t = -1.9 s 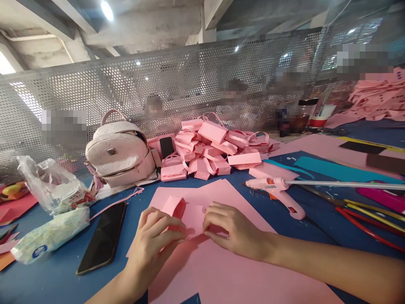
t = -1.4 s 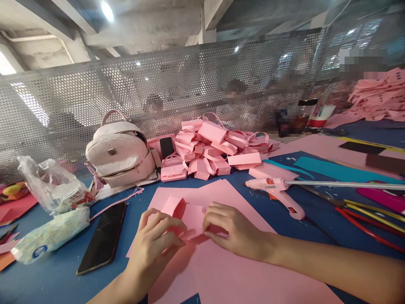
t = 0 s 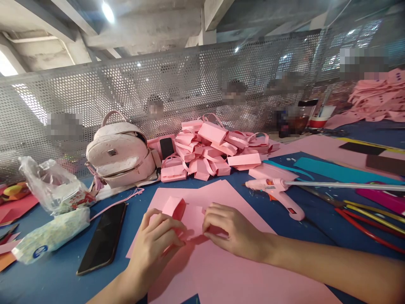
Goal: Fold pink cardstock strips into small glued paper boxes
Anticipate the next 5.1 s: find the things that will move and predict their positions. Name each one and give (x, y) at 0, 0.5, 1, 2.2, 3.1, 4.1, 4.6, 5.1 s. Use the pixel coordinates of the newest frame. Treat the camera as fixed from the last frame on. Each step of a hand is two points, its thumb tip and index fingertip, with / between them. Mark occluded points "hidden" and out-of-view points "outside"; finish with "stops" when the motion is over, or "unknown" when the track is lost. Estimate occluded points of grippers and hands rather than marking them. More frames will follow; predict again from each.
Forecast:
left hand: (186, 235)/(180, 247) (185, 235)/(179, 245) (182, 233)/(186, 236) (191, 243)/(199, 247) (193, 241)/(198, 254) (193, 236)/(197, 246) (167, 291)/(172, 302) unknown
right hand: (205, 231)/(207, 236) (205, 231)/(207, 236) (205, 231)/(207, 236) (208, 218)/(209, 222) (208, 219)/(209, 222) (208, 219)/(208, 221) (209, 220)/(209, 223) (209, 222)/(208, 226)

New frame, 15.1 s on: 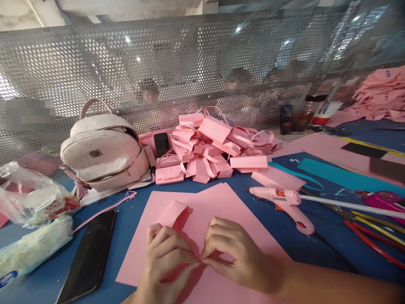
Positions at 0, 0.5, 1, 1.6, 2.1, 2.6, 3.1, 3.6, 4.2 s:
partly folded pink paper box with open flap: (187, 223) (187, 222) (186, 222) (186, 223) (185, 221) (186, 222) (186, 211) stops
left hand: (194, 254)/(199, 263) (185, 250)/(194, 259) (189, 250)/(193, 263) (186, 252)/(185, 270) (181, 248)/(186, 259) (186, 250)/(183, 262) (195, 264)/(194, 273) (190, 266)/(192, 272) (191, 274)/(195, 279)
right hand: (202, 255)/(207, 260) (203, 252)/(207, 256) (203, 252)/(206, 256) (203, 250)/(208, 255) (205, 248)/(207, 254) (204, 245)/(208, 252) (209, 217)/(214, 221) stops

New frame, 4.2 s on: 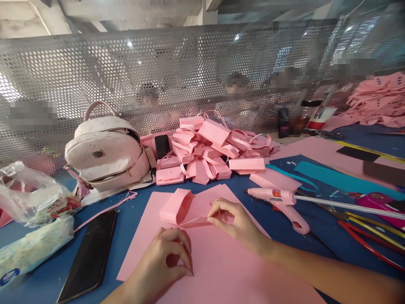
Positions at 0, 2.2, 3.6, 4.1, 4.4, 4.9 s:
partly folded pink paper box with open flap: (186, 209) (186, 223) (190, 226) (189, 227) (190, 228) (193, 233)
left hand: (190, 272)/(194, 276) outside (178, 275)/(176, 283) unknown
right hand: (208, 217)/(213, 221) (208, 228)/(211, 233) (209, 231)/(211, 237) (208, 234)/(213, 241) (207, 235)/(212, 241) (209, 242)/(212, 246)

